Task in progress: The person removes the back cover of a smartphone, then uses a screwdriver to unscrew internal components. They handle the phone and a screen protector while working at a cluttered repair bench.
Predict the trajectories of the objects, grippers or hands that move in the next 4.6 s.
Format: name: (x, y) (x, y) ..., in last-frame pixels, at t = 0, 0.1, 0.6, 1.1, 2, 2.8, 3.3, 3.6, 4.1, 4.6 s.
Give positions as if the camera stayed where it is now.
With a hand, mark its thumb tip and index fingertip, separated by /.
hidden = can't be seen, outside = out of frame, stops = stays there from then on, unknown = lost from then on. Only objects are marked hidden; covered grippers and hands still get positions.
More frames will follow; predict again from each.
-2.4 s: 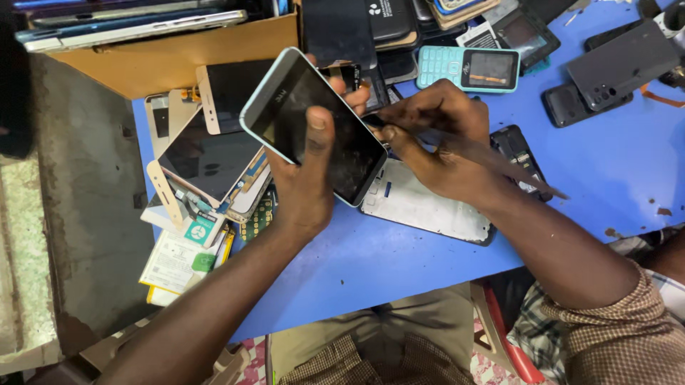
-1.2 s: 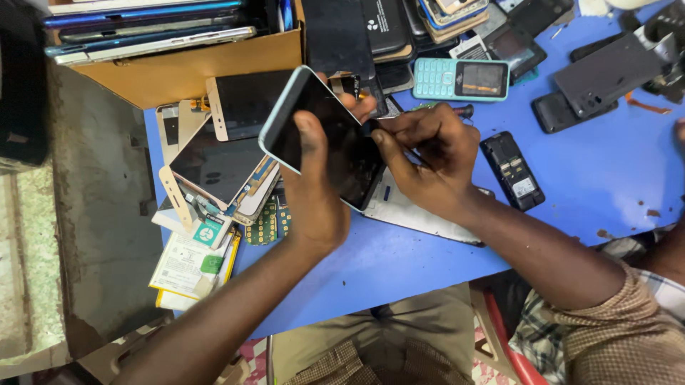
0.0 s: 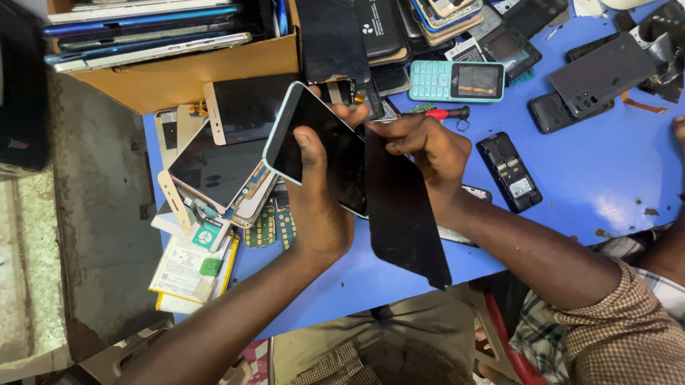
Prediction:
smartphone with light blue rim: (324, 150) (321, 147) (320, 145) (325, 145) (315, 161) (321, 159) (326, 160) stops
black screen protector with gold print: (404, 209) (401, 215) (421, 206) (549, 134) hidden (435, 142) (403, 153) (423, 163) (462, 145) (462, 160)
left hand: (295, 136)/(317, 91) (295, 133)/(315, 91) (296, 127)/(325, 96) (297, 113)/(332, 89) (240, 119)/(333, 105) (281, 122)/(330, 112) (303, 146)/(332, 106) (303, 145)/(324, 105) (312, 144)/(340, 123) (314, 142)/(341, 115)
right hand: (372, 160)/(400, 148) (367, 165)/(396, 153) (380, 148)/(406, 148) (446, 112)/(471, 93) (420, 148)/(421, 127) (356, 137)/(356, 107) (355, 133)/(362, 122) (354, 133)/(356, 125) (359, 133)/(364, 122) (366, 127)/(374, 115)

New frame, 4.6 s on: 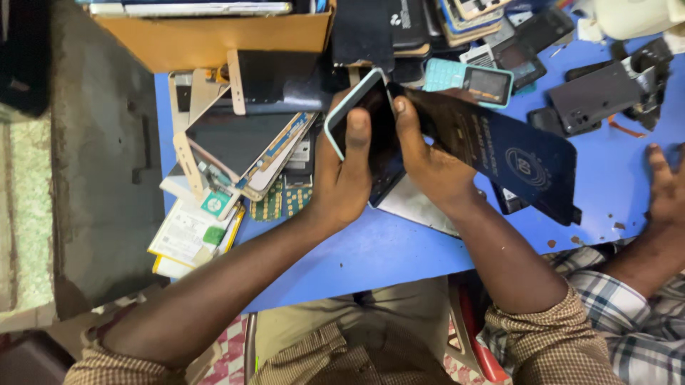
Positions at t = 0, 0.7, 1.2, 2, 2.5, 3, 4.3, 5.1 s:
smartphone with light blue rim: (367, 136) (365, 139) (361, 135) (359, 136) (352, 114) (355, 149) (353, 147) (358, 151)
black screen protector with gold print: (490, 150) (494, 137) (494, 110) (479, 138) (538, 72) (478, 51) (437, 112) (437, 112)
left hand: (361, 113)/(381, 93) (359, 112)/(377, 103) (354, 104)/(374, 104) (335, 99)/(369, 84) (380, 130)/(353, 46) (373, 98)/(356, 90) (314, 70)/(366, 80) (323, 76)/(375, 86)
right hand: (400, 108)/(412, 97) (394, 116)/(404, 109) (397, 118)/(401, 112) (388, 121)/(396, 111) (419, 107)/(429, 95) (437, 128)/(443, 83) (415, 128)/(408, 106) (417, 133)/(412, 117)

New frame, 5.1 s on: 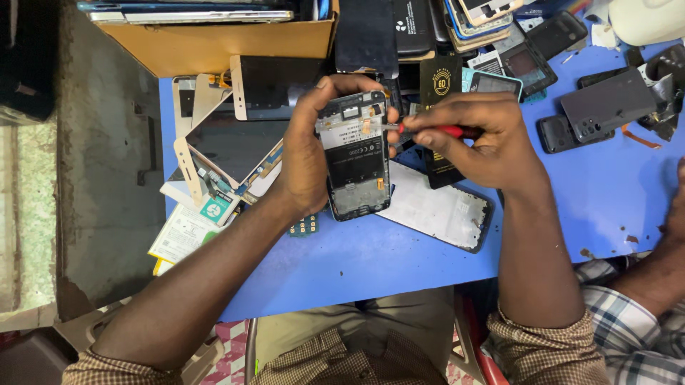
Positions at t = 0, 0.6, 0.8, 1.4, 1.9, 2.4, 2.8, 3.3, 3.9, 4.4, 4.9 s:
smartphone with light blue rim: (355, 155) (353, 158) (355, 156) (354, 158) (341, 150) (338, 147) (332, 142) (325, 139) (326, 136) (324, 132) (321, 129)
red and black screwdriver: (441, 130) (444, 133) (448, 125) (445, 112) (432, 152) (439, 151) (427, 173) (400, 168) (405, 177) (383, 208) (373, 215)
left hand: (321, 80)/(374, 90) (326, 84)/(379, 96) (329, 86)/(379, 96) (325, 78)/(381, 94) (304, 73)/(365, 76) (296, 69)/(357, 72) (278, 63)/(348, 58) (265, 61)/(336, 65) (268, 68)/(330, 72) (278, 75)/(323, 81) (284, 80)/(321, 77)
right hand: (417, 137)/(412, 122) (428, 137)/(423, 123) (429, 131)/(429, 117) (429, 114)/(428, 99) (418, 172)/(414, 160) (426, 168)/(422, 157) (415, 188)/(407, 176) (391, 185)/(381, 174) (395, 188)/(386, 178) (381, 222)/(364, 213) (373, 224)/(352, 208)

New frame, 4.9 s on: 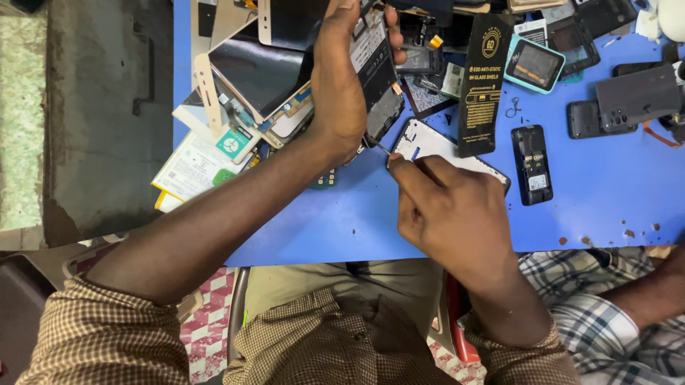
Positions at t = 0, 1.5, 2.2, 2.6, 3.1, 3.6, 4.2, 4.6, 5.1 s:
smartphone with light blue rim: (372, 73) (384, 82) (392, 73) (418, 91) (374, 79) (378, 77) (408, 90) (417, 87) (483, 100)
red and black screwdriver: (415, 174) (412, 189) (409, 200) (436, 205) (428, 202) (423, 201) (427, 215) (476, 197) (575, 147)
left hand: (345, 6)/(383, 11) (344, 28)/(371, 2) (333, 15)/outside (383, 38)/(420, 24) (322, 28)/(358, 19) (321, 23)/(361, 12) (361, 24)/(408, 3) (335, 1)/outside outside/(515, 33)
right hand: (413, 184)/(394, 164) (405, 181)/(415, 178) (398, 191)/(411, 183) (421, 196)/(423, 185) (417, 194)/(427, 185) (409, 197)/(421, 196) (415, 202)/(418, 190) (452, 186)/(456, 168) (544, 140)/(574, 114)

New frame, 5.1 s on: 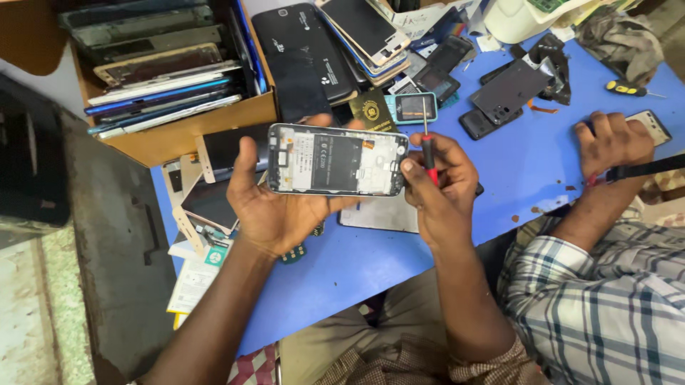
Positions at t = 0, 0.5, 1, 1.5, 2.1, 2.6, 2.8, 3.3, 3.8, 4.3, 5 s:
smartphone with light blue rim: (337, 161) (344, 203) (343, 203) (307, 181) (289, 177) (299, 178) (280, 171) (277, 170) (289, 172) (295, 175) (284, 169)
red and black screwdriver: (429, 160) (416, 160) (405, 223) (375, 251) (375, 254) (368, 242) (361, 241) (368, 248) (392, 240) (394, 240) (381, 234)
left hand: (238, 138)/(328, 119) (315, 150)/(382, 177) (305, 149)/(377, 179) (267, 138)/(331, 137) (289, 148)/(310, 130) (311, 158)/(324, 135) (272, 143)/(301, 126) (250, 140)/(294, 125) (273, 147)/(312, 129) (294, 156)/(323, 134) (284, 152)/(306, 128)
right hand: (406, 165)/(416, 140) (391, 151)/(399, 136) (389, 215)/(389, 194) (360, 245)/(355, 225) (363, 250)/(353, 232) (369, 247)/(348, 230) (358, 241)/(336, 221) (355, 243)/(343, 225) (377, 237)/(371, 214) (378, 232)/(368, 214) (365, 228)/(360, 209)

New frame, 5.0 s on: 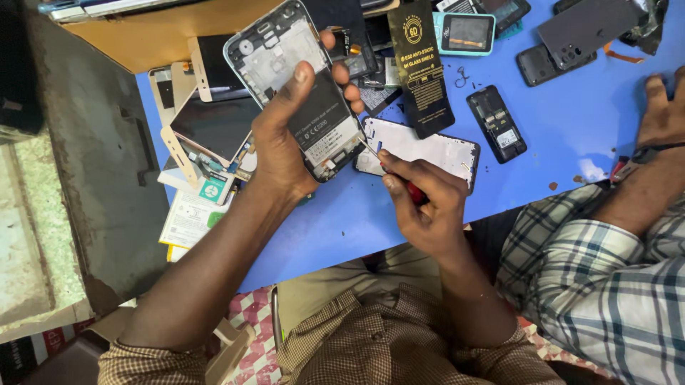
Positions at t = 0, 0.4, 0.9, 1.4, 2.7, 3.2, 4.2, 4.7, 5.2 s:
smartphone with light blue rim: (296, 91) (294, 91) (294, 87) (321, 92) (329, 90) (334, 94) (334, 108) (330, 111) (328, 116)
red and black screwdriver: (406, 184) (403, 184) (403, 184) (426, 186) (429, 168) (421, 166) (454, 163) (442, 189) (436, 194)
left hand: (299, 66)/(329, 37) (284, 60)/(329, 40) (279, 56)/(330, 39) (337, 82)/(363, 60) (347, 89)/(354, 61) (338, 88)/(346, 61) (308, 59)/(363, 68) (310, 63)/(360, 70) (315, 66)/(357, 77)
right hand: (387, 175)/(384, 152) (385, 177)/(386, 153) (386, 177)/(386, 153) (411, 175)/(418, 153) (418, 160)/(419, 133) (408, 149)/(415, 133) (457, 155)/(447, 137) (430, 186)/(417, 180) (416, 187)/(410, 176)

